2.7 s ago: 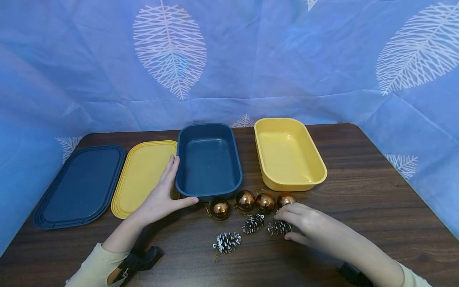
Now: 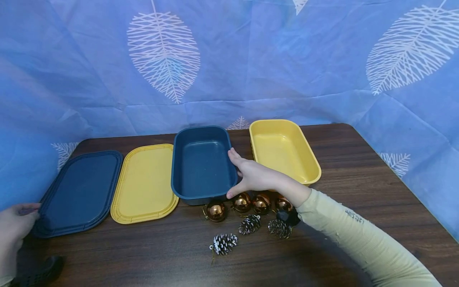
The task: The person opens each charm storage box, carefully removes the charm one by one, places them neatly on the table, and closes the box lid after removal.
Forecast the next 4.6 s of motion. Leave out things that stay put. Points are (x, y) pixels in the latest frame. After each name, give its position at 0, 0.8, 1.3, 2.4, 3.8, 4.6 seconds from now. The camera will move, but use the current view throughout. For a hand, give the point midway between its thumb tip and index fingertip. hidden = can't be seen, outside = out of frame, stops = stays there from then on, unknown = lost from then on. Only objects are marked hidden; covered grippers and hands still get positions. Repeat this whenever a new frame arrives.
dark blue plastic lid: hidden (72, 178) hidden (150, 144) (186, 129) (181, 157)
right hand: (232, 171) (233, 172) (234, 172) (233, 171) (231, 167) (218, 143)

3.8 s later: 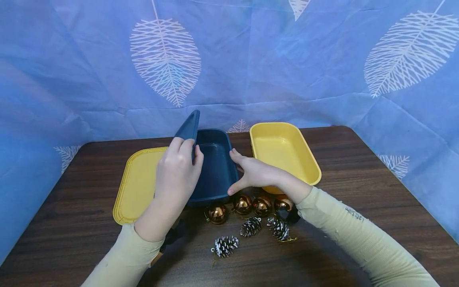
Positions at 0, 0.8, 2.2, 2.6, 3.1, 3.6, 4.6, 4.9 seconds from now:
dark blue plastic lid: (188, 132) (183, 159) (195, 162) (201, 161) (204, 161) stops
left hand: (202, 145) (224, 159) (169, 161) (175, 157) (179, 156) (179, 157) stops
right hand: (232, 169) (219, 146) (229, 150) (236, 149) (237, 155) (238, 157) stops

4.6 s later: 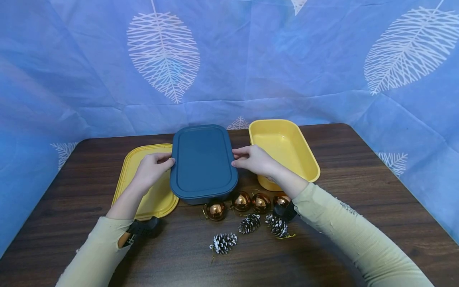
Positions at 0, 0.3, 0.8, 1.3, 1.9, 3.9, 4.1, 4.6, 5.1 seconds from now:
yellow plastic lid: (150, 188) (150, 188) (150, 188) (150, 188) (150, 188) (140, 157) (139, 147) (148, 125) (212, 128)
left hand: (179, 155) (179, 156) (175, 156) (153, 160) (126, 178) (116, 141) (113, 130) (120, 99) (195, 100)
right hand: (236, 156) (236, 156) (241, 155) (261, 155) (297, 159) (316, 166) stops

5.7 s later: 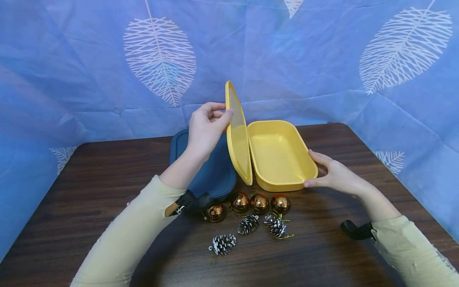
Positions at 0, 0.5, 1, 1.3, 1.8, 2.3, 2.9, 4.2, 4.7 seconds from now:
yellow plastic lid: (239, 134) (242, 135) (248, 135) (255, 134) (268, 131) (278, 136) (280, 138) (281, 150) (278, 151)
left hand: (236, 108) (245, 109) (254, 110) (264, 111) (251, 122) (250, 136) (253, 136) (260, 149) (260, 150)
right hand: (312, 166) (292, 150) (257, 148) (265, 149) (302, 142) (319, 150) (323, 153) (320, 163) (318, 164)

